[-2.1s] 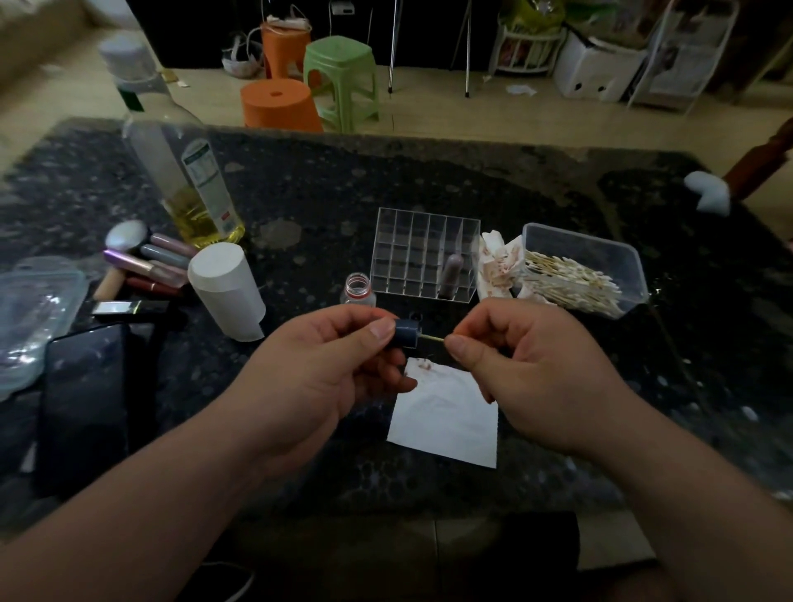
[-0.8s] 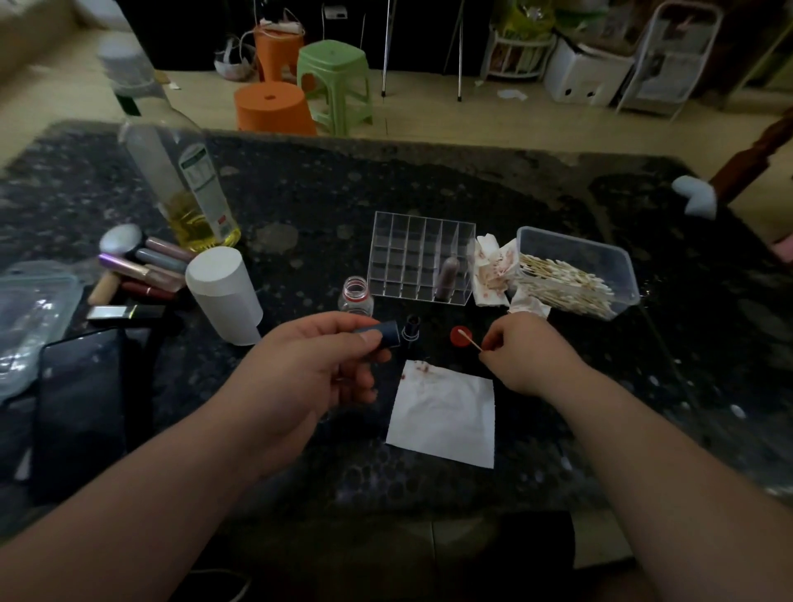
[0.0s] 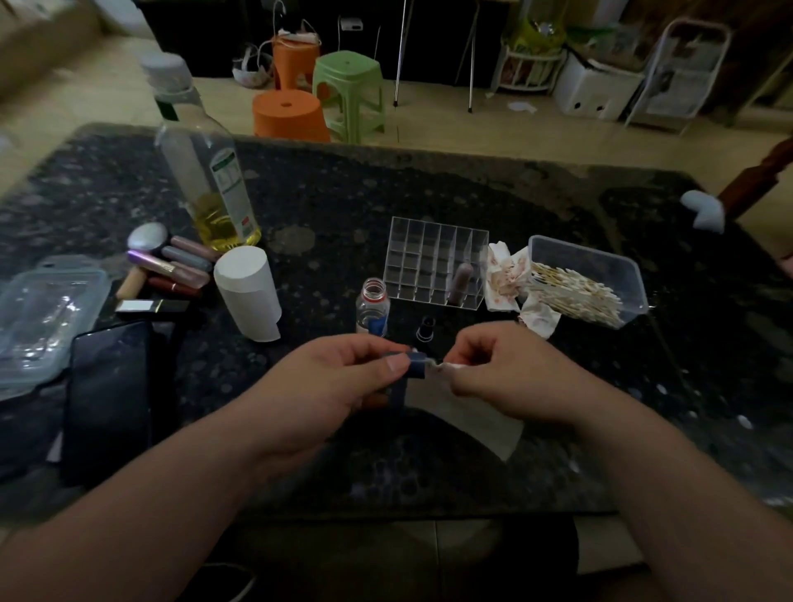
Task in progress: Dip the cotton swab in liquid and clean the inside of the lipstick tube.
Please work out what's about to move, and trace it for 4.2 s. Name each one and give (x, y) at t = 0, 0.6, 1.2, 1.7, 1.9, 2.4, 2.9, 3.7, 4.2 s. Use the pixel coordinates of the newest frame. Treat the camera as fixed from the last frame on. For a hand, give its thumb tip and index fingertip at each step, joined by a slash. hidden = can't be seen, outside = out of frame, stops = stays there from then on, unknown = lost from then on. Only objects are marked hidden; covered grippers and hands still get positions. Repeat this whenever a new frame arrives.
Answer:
dark blue lipstick cap: (409, 364) (424, 341) (428, 341) (421, 358) (428, 354) (426, 365) (432, 379) (389, 334) (403, 352)
white tissue sheet: (468, 412) (461, 421) (451, 381) (456, 464) (462, 457) (460, 459) (473, 437) (482, 421) (448, 408)
left hand: (402, 363)/(416, 360) (415, 354)/(434, 334) (412, 335)/(433, 344) (414, 369)/(441, 348) (426, 376)/(444, 343) (433, 381)/(430, 361) (444, 359)/(450, 391) (395, 346)/(411, 335) (412, 365)/(422, 346)
right hand: (441, 374)/(451, 379) (475, 349)/(459, 351) (456, 360)/(434, 333) (433, 391)/(395, 372) (443, 386)/(410, 372) (440, 392)/(406, 383) (448, 392)/(423, 419) (451, 359)/(416, 338) (449, 357)/(421, 345)

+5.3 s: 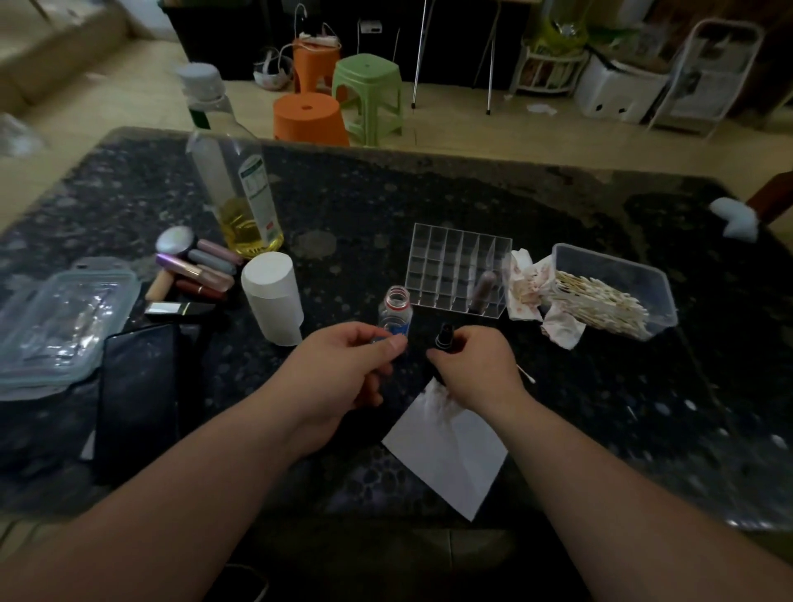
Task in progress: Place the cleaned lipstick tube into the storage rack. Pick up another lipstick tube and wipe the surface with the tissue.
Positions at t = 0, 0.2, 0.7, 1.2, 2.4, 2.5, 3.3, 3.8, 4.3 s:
dark blue lipstick cap: (389, 344) (389, 331) (403, 334) (417, 339) (519, 241) (511, 236) (502, 252) stops
dark blue lipstick base: (444, 340) (442, 326) (440, 351) (461, 361) (533, 222) (528, 218) (508, 235) stops
pale mauve lipstick cap: (484, 285) (484, 285) (484, 285) (484, 285) (484, 285) (484, 285) (486, 278) (479, 289) (440, 387)
mauve lipstick base: (478, 303) (478, 303) (478, 303) (478, 303) (478, 303) (478, 303) (477, 298) (458, 320) (416, 405)
left hand: (405, 338)/(405, 343) (396, 321)/(400, 328) (406, 313)/(422, 317) (427, 353)/(435, 333) (436, 291)/(447, 305) (436, 292)/(447, 305) (437, 303)/(447, 317) (451, 346)/(438, 318) (447, 417)/(441, 403)
right hand: (432, 350)/(440, 362) (419, 336)/(429, 343) (430, 376)/(431, 367) (438, 376)/(436, 359) (519, 231)/(527, 222) (512, 226)/(521, 208) (477, 283)/(489, 278) (472, 284)/(474, 291) (484, 338)/(475, 359)

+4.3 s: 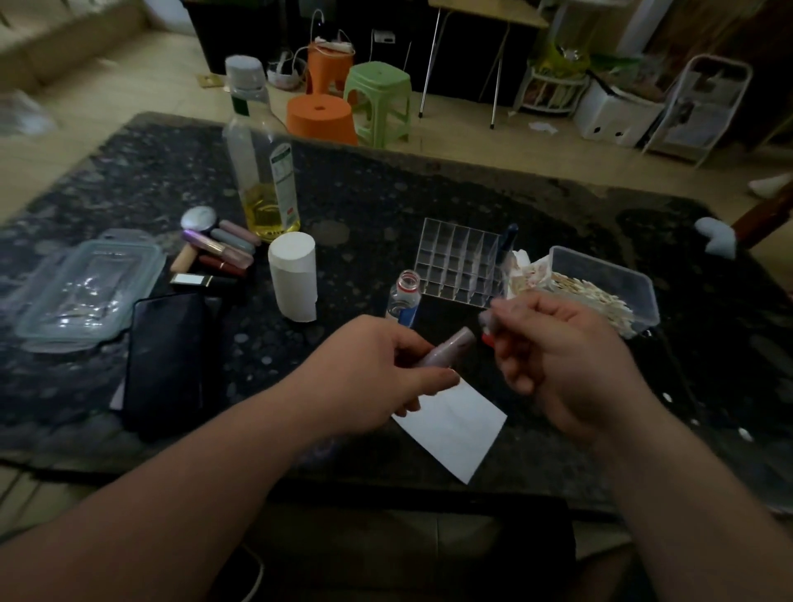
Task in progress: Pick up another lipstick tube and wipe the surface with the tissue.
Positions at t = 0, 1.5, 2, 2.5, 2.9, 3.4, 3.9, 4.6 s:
white tissue sheet: (455, 426) (455, 426) (455, 426) (450, 425) (522, 407) (569, 382) (541, 390) (532, 448)
pale mauve lipstick cap: (454, 345) (483, 347) (430, 363) (424, 391) (475, 379) (497, 379) (516, 380) (507, 401)
mauve lipstick base: (430, 364) (408, 337) stops
left hand: (457, 373)/(451, 365) (400, 381)/(382, 345) (437, 382)/(431, 359) (438, 409)/(431, 380) (470, 406)/(478, 380) (487, 397)/(502, 369) (491, 369)/(495, 413) (493, 413)/(498, 394)
right hand: (492, 307)/(484, 325) (457, 362)/(463, 296) (451, 354)/(467, 331) (456, 387)/(454, 384) (541, 376)/(506, 355) (544, 352)/(548, 358) (514, 387)/(503, 407) (506, 458)/(468, 432)

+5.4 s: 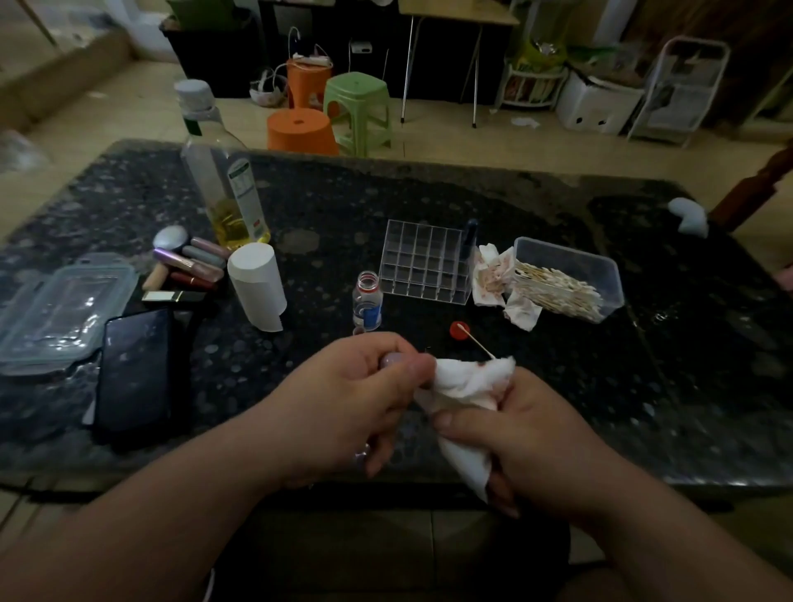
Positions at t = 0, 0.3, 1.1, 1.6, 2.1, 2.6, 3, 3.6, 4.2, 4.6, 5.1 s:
white tissue sheet: (463, 407) (462, 424) (471, 407) (475, 417) (457, 403) (455, 422) (446, 406) (482, 386) (441, 383) (432, 411) (390, 394)
pale mauve lipstick cap: (396, 364) (413, 372) (425, 362) (409, 356) (408, 376) (413, 366) (401, 385) (342, 313) (397, 330) (395, 372) (389, 334)
left hand: (438, 361)/(437, 391) (431, 389)/(438, 385) (439, 357)/(439, 367) (438, 360)/(444, 378) (419, 329)/(432, 420) (424, 387)/(440, 360) (408, 345)/(408, 432) (360, 319)/(370, 324) (405, 328)/(423, 330) (404, 396)/(418, 369) (382, 341)/(402, 345)
right hand: (429, 406)/(393, 389) (448, 354)/(416, 419) (453, 356)/(414, 390) (451, 360)/(423, 418) (432, 390)/(386, 364) (445, 354)/(387, 385) (431, 390)/(380, 366) (473, 325)/(463, 355) (470, 339)/(436, 354) (460, 337)/(456, 341) (472, 346)/(478, 339)

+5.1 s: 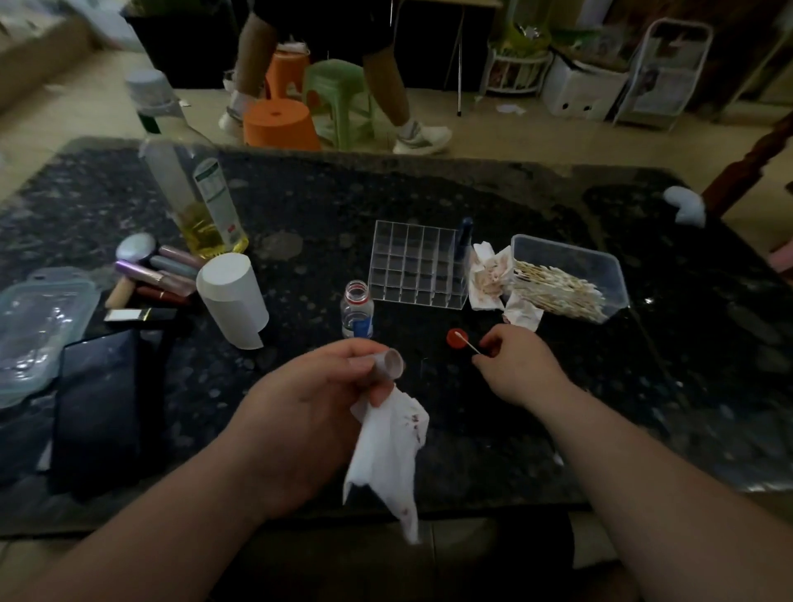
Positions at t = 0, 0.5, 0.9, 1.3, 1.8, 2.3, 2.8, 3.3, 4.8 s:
cotton swab: (472, 346) (469, 340) (467, 339) (466, 333) (474, 324) (454, 342) (436, 354) (440, 360) (447, 387)
white tissue sheet: (390, 457) (372, 429) (358, 453) (370, 454) (373, 438) (384, 432) (391, 446) (402, 450) (412, 442)
pale mauve lipstick cap: (384, 365) (348, 341) (348, 353) (362, 362) (376, 355) (382, 350) (394, 362) (399, 368) (406, 375)
left hand: (377, 373)/(400, 377) (333, 341)/(347, 356) (340, 344)/(350, 356) (349, 356)/(374, 359) (375, 345)/(384, 364) (383, 335)/(390, 350) (395, 344)/(412, 369) (398, 353)/(414, 371) (396, 372)/(423, 363)
right hand: (472, 356)/(478, 347) (477, 335)/(477, 345) (473, 332)/(477, 347) (471, 328)/(471, 338) (480, 319)/(480, 326) (462, 346)/(462, 350) (438, 361)/(439, 362) (441, 367)/(443, 373) (446, 392)/(458, 399)

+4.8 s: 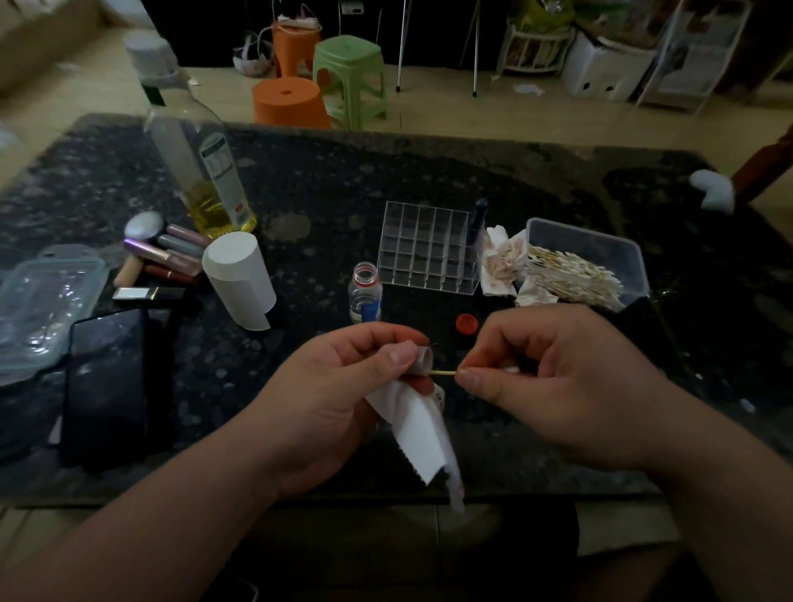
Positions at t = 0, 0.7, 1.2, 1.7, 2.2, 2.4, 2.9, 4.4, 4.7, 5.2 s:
cotton swab: (457, 372) (474, 352) (476, 344) (470, 349) (464, 352) (464, 377) (530, 302) hidden hidden hidden
white tissue sheet: (420, 428) (438, 422) (446, 415) (437, 435) (437, 441) (443, 445) (420, 448) (427, 368) (450, 372) (453, 385)
pale mauve lipstick cap: (415, 360) (419, 361) (418, 361) (425, 366) (424, 370) (423, 377) (408, 383) (392, 356) (389, 360) (386, 334)
left hand: (405, 356)/(433, 348) (413, 368)/(432, 340) (416, 381)/(438, 347) (425, 383)/(445, 352) (430, 384)/(445, 357) (424, 396)/(440, 366) (420, 396)/(424, 377) (404, 387)/(405, 344) (402, 382)/(410, 353) (393, 353)/(397, 316)
right hand: (457, 378)/(469, 386) (471, 351)/(481, 366) (476, 342)/(486, 358) (468, 349)/(475, 362) (460, 352)/(471, 366) (457, 379)/(474, 392) (527, 301)/(539, 310) (461, 340)/(417, 343) (465, 349)/(456, 329) (463, 356)/(449, 335)

